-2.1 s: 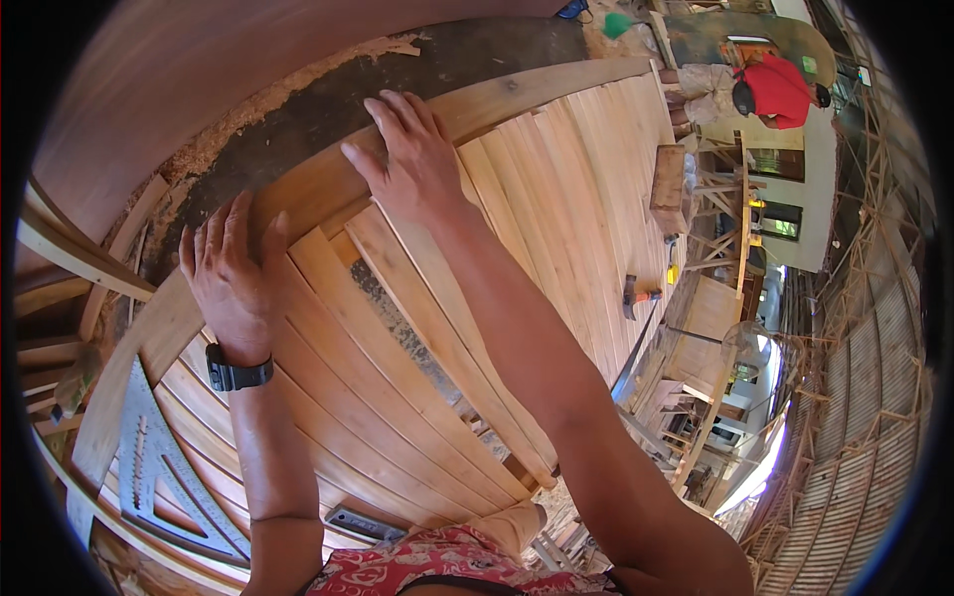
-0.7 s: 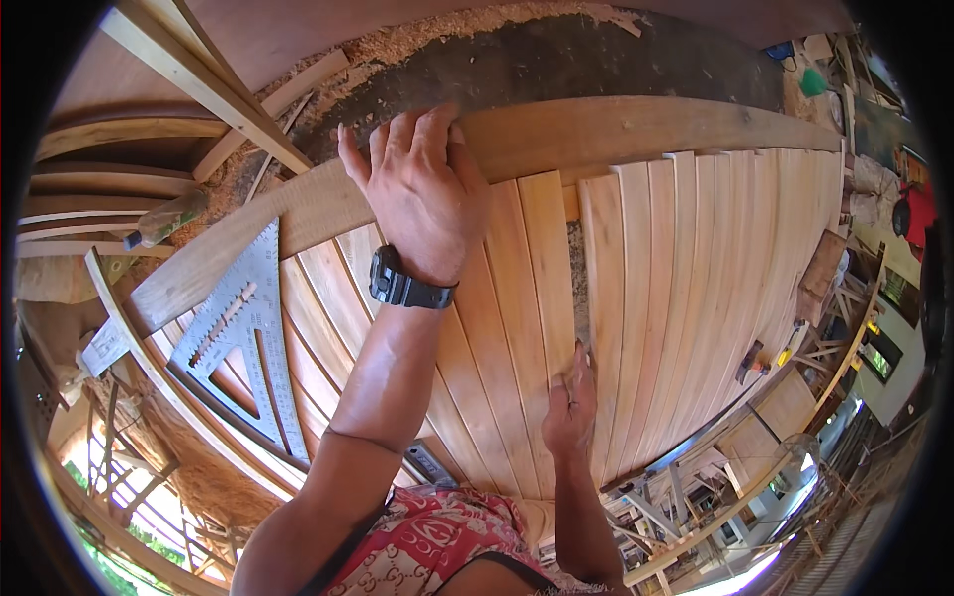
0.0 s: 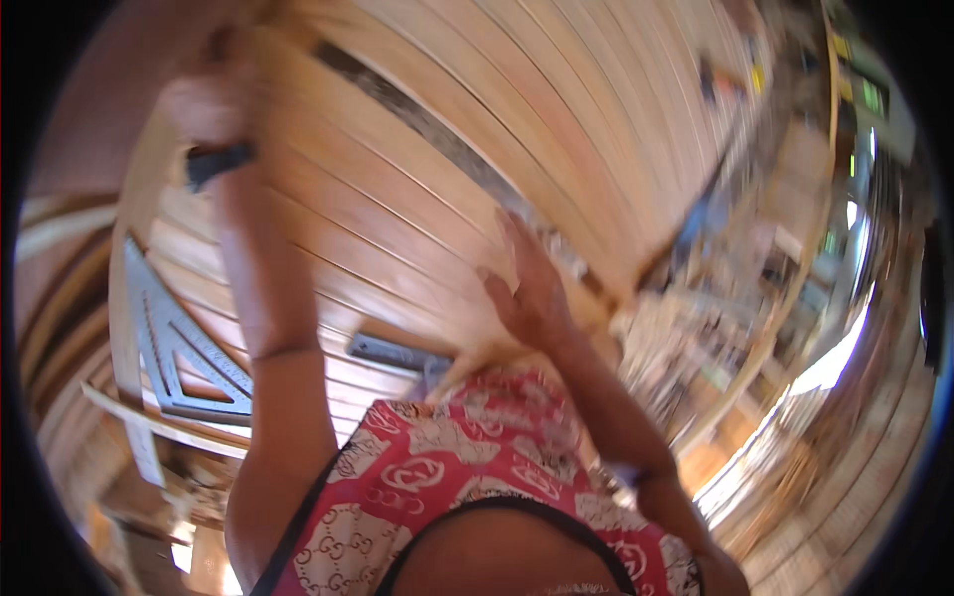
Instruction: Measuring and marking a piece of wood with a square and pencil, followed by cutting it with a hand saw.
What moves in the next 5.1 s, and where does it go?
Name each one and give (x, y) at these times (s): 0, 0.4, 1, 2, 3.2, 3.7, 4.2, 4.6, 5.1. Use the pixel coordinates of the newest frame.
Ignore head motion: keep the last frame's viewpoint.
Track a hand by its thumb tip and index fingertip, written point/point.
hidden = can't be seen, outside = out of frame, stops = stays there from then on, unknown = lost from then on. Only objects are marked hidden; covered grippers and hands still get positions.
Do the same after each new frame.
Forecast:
narrow wooden plank: (477, 137) (477, 137) (477, 137) (477, 137) (477, 137) (477, 137) (526, 157) (512, 155) (504, 161)
brown pencil: hidden (546, 395) (546, 395) (546, 395) (524, 373) (646, 397) (635, 344) (626, 309) (626, 312)
left hand: (241, 33)/(214, 51) (296, 19)/(245, 32) (570, 273)/(571, 255) (570, 295)/(586, 252) (486, 364)/(486, 357) (621, 376)/(625, 368) (581, 256)/(598, 231) (573, 241)/(587, 224) (568, 248)/(583, 224)
right hand: (489, 274)/(507, 219) (642, 385)/(654, 377) (598, 403)/(609, 399) (602, 404)/(608, 398) (590, 400)/(596, 398) (616, 365)/(623, 360) (628, 284)/(626, 273) (618, 288)/(620, 277) (615, 291)/(616, 280)

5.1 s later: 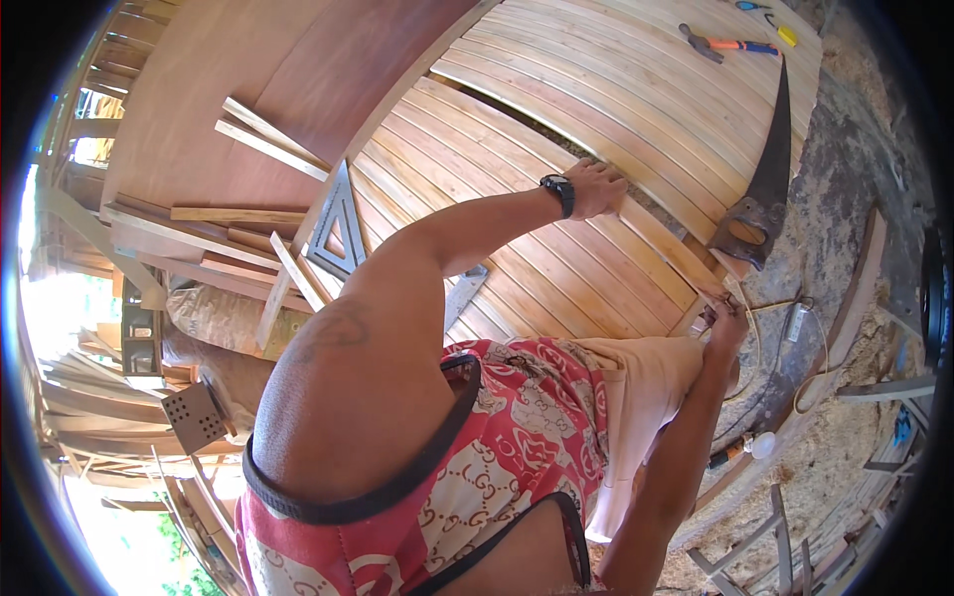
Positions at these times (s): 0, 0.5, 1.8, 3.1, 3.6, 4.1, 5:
narrow wooden plank: (555, 156) (551, 156) (594, 183) (638, 225) stops
metal try square: (465, 289) (465, 289) (560, 223) (709, 226) (681, 229) (701, 249) (719, 275)
brown pencil: (718, 304) (719, 309) (718, 292) hidden hidden hidden (745, 302)
hand saw: (768, 186) (768, 186) (768, 186) (768, 186) (758, 199) (749, 183) (729, 192)
left hand: (616, 212)/(622, 187) (611, 215)/(617, 187) (519, 157)/(550, 143) (678, 230)/(674, 225) (650, 244)/(662, 231) (674, 266)/(680, 254) (681, 301)/(695, 272)
right hand: (719, 301)/(722, 292) (715, 302)/(719, 294) (715, 284)/(726, 282) (742, 307)/(746, 300) (731, 272)/(734, 245) (749, 212)/(754, 194) (738, 288)/(727, 294)

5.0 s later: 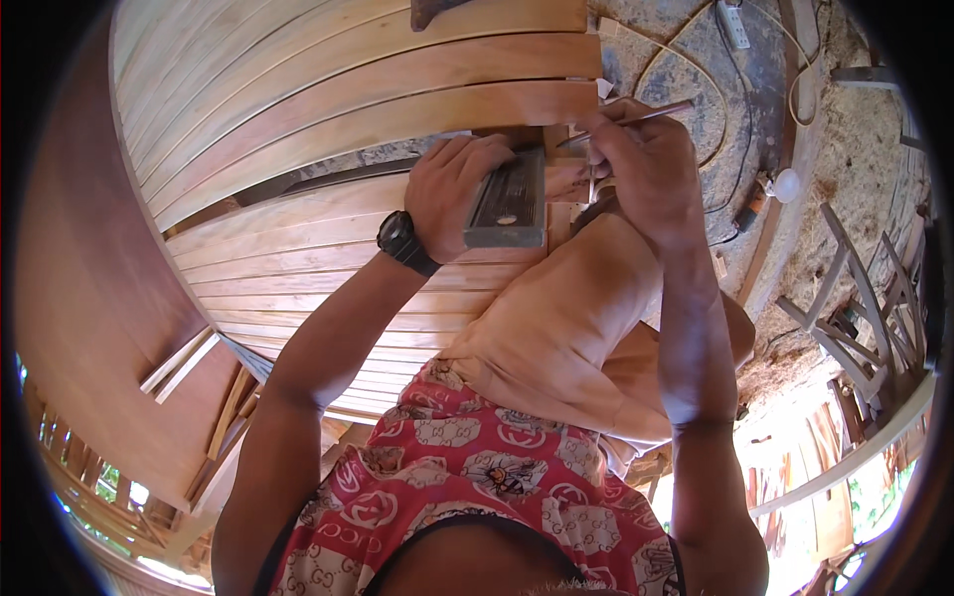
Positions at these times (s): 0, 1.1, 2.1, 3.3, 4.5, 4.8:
metal try square: (510, 197) (515, 213) (517, 215) (510, 197) (474, 193) (645, 165)
brown pencil: (626, 122) (606, 115) (601, 132) (581, 85) (592, 340) (694, 305)
left hand: (520, 206)/(505, 156) (518, 203)/(511, 160) (521, 211)/(509, 161) (526, 215)/(513, 154) (177, 177)/(293, 82) (451, 182)/(434, 126)
right hand: (593, 122)/(584, 138) (566, 131)/(576, 143) (571, 133)/(583, 161) (552, 117)/(576, 124) (523, 307)/(542, 245) (673, 281)/(682, 233)

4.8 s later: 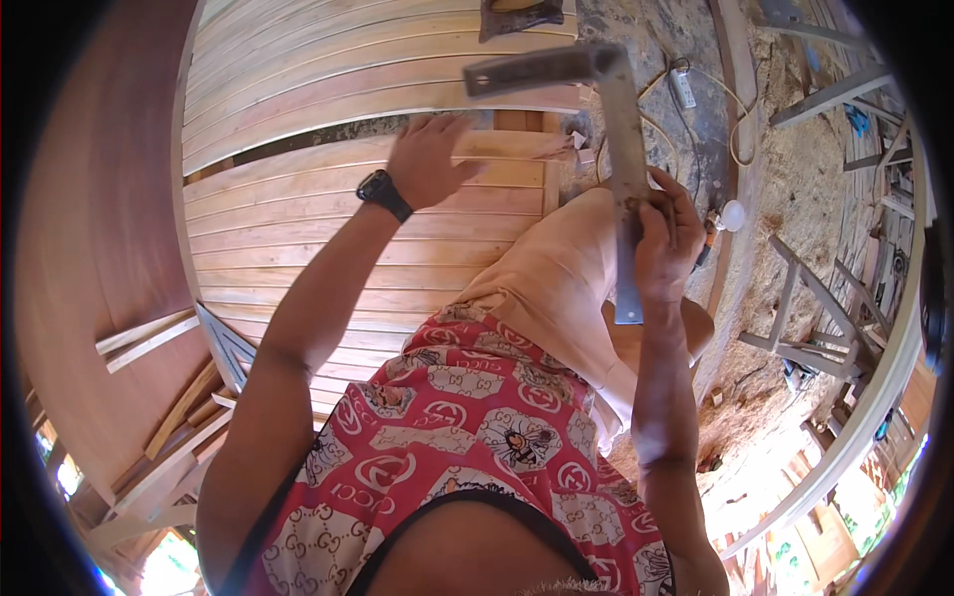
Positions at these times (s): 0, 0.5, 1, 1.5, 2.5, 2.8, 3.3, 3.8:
narrow wooden plank: (370, 152) (384, 171) (432, 218) (516, 272) (509, 274) (509, 272) (504, 266) (492, 265)
metal try square: (622, 127) (703, 164) (663, 242) (621, 274) stops
brown pencil: (671, 223) (713, 264) (676, 331) (634, 343) (677, 274) (676, 276) (670, 286) (678, 277)
left hand: (483, 153)/(478, 111) (434, 175)/(443, 137) (487, 220)/(499, 184) (559, 243)/(592, 192) (583, 233)/(613, 198) stops
right hand: (652, 208)/(651, 171) (689, 244)/(704, 215) (658, 316)/(672, 283) (623, 341)/(637, 306) (664, 275)/(664, 262) (658, 269)/(655, 255) (656, 276)/(661, 274) (665, 264)/(660, 250)

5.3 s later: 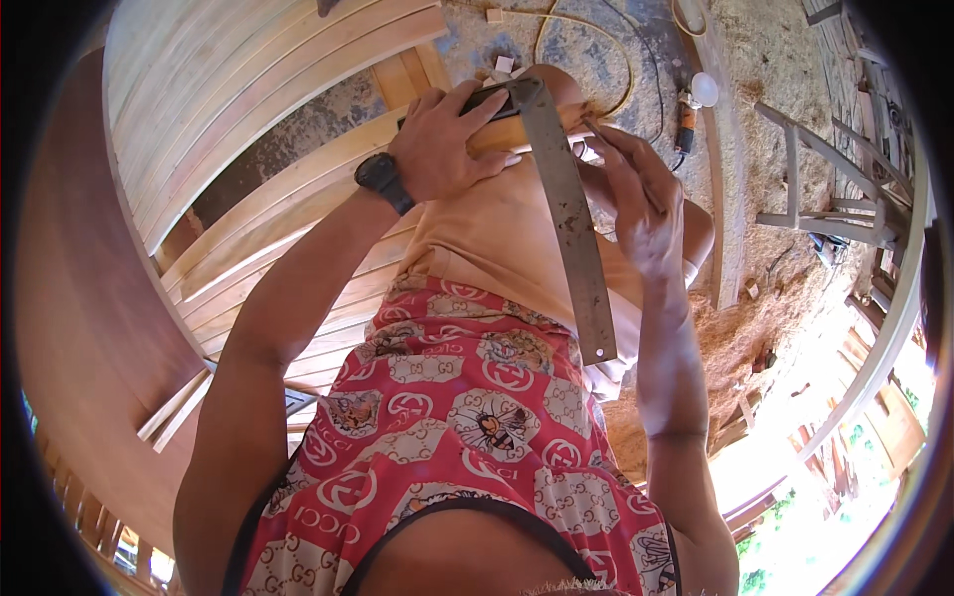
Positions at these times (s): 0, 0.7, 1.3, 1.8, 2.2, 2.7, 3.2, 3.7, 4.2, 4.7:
narrow wooden plank: (349, 194) (346, 199) (344, 200) (346, 198) (350, 199) (355, 195) (351, 192) (326, 207) (304, 219) (291, 227)
metal try square: (553, 161) (551, 161) (548, 164) (550, 160) (552, 158) (559, 154) (557, 151) (609, 4) (300, 8) (304, 9)
brown pencil: (626, 161) (614, 143) (609, 152) (602, 142) (603, 148) (609, 139) (614, 220) (466, 78) (344, 3) (394, 27)
left hand: (502, 156)/(502, 92) (498, 162)/(499, 100) (494, 168)/(496, 103) (496, 164)/(498, 103) (501, 163)/(502, 103) (509, 159)/(508, 99) (512, 158)/(503, 95) (517, 160)/(499, 120) (497, 137)/(492, 122) (459, 169)/(437, 139)
right hand: (611, 155)/(600, 139) (591, 139)/(577, 123) (596, 141)/(580, 125) (581, 129)/(570, 117) (584, 136)/(573, 127) (585, 124)/(579, 119) (585, 200)/(589, 179) (638, 74)/(647, 54) (301, 29)/outside (370, 28)/(369, 4)

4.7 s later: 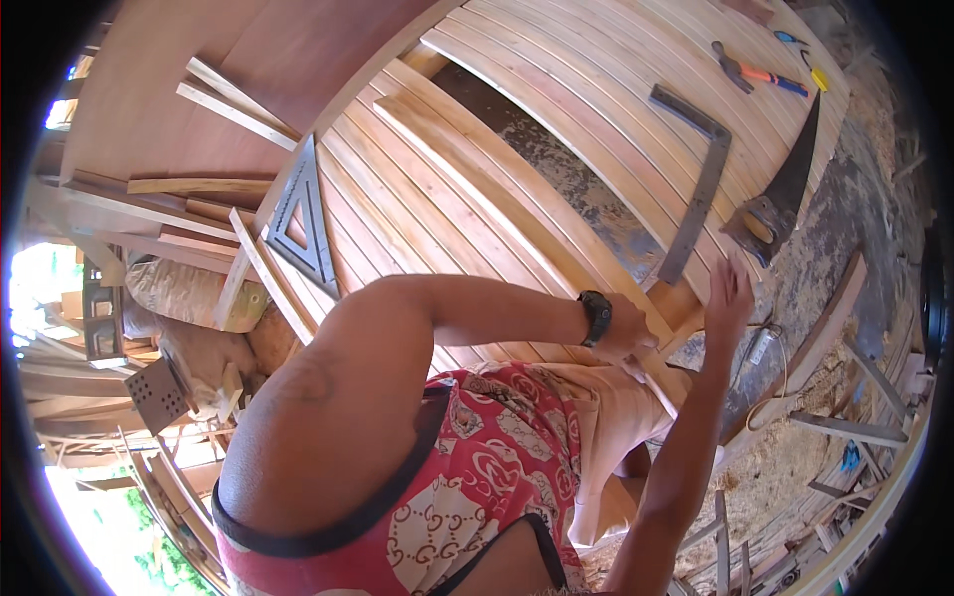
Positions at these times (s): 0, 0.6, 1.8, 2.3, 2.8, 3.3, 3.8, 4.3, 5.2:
narrow wooden plank: (525, 231) (535, 188) (563, 180) (592, 203) (573, 191) (569, 198) (588, 210) (615, 236) (616, 244)
brown pencil: (715, 277) (686, 336) hidden (707, 367) (748, 198) (771, 174) (761, 212) stops
hand saw: (784, 191) (784, 191) (784, 191) (784, 191) (784, 191) (784, 191) (756, 234) (852, 442) (751, 507)
left hand: (638, 381)/(644, 346) (625, 317)/(639, 284) (642, 281)/(644, 247) (630, 271)/(646, 233) (626, 278)/(641, 243) (626, 287)/(639, 249) (631, 284)/(642, 248) (657, 327)/(667, 293) (692, 339)/(710, 316)
right hand: (714, 268)/(728, 254) (680, 319)/(686, 311) (654, 322)/(690, 302) (697, 331)/(713, 321) (703, 225)/(708, 212) (732, 203)/(734, 186) (781, 236)/(775, 240) (817, 486)/(834, 461) (660, 550)/(643, 556)

